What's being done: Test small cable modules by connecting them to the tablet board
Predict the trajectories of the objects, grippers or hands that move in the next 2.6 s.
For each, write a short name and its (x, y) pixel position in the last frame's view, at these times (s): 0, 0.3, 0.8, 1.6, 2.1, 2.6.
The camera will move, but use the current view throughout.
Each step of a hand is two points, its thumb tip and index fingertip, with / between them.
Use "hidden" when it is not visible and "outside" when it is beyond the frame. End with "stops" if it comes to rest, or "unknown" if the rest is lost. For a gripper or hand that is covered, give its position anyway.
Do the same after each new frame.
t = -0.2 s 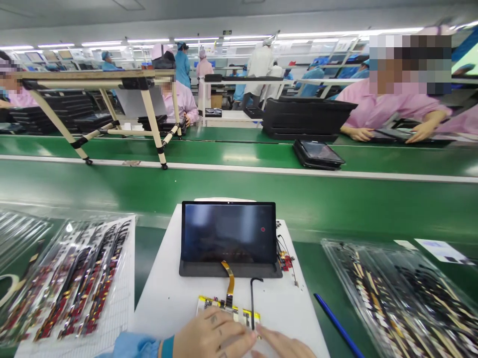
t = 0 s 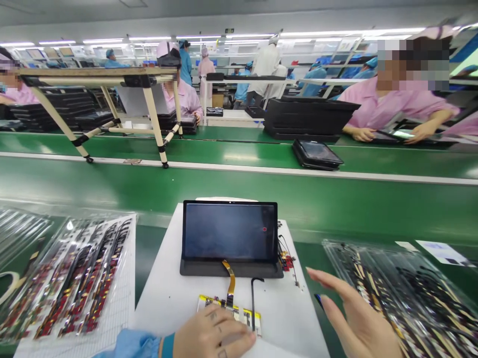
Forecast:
black flex cable module: (253, 304) (253, 304) (253, 304) (253, 304) (254, 308) (260, 318)
white foam pad: (267, 351) (270, 348) (276, 345) (285, 350) hidden hidden
left hand: (243, 354)/(255, 335) (240, 353)/(252, 331) (237, 343)/(251, 324) (236, 337)/(247, 328) outside outside
right hand: (320, 304)/(311, 276) (306, 275)/(302, 261) (299, 276)/(302, 260) (281, 243)/(284, 222) (271, 280)/(265, 281) (284, 297)/(274, 297)

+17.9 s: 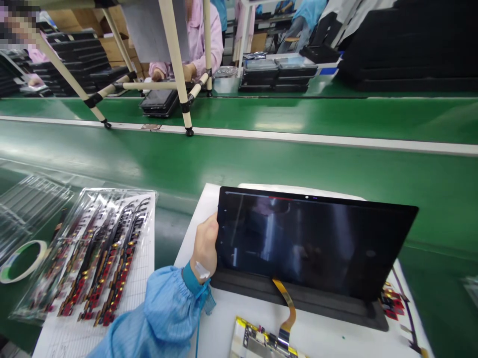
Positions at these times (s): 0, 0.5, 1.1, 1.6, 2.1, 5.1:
black VAIO tablet screen: (308, 244) (306, 242) (283, 232) (283, 236) (282, 233) (271, 225)
left hand: (216, 216)/(234, 208) (216, 215)/(233, 207) (214, 208)/(227, 204) (218, 210)/(231, 207) (217, 210)/(227, 205) outside

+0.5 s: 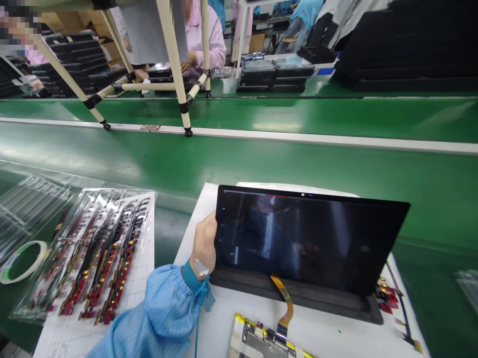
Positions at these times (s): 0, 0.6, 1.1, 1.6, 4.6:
black VAIO tablet screen: (303, 240) (281, 230) (281, 234) (279, 231) (269, 223)
left hand: (215, 213)/(231, 206) (213, 206)/(226, 202) (217, 208)/(230, 206) (216, 209)/(226, 204) outside

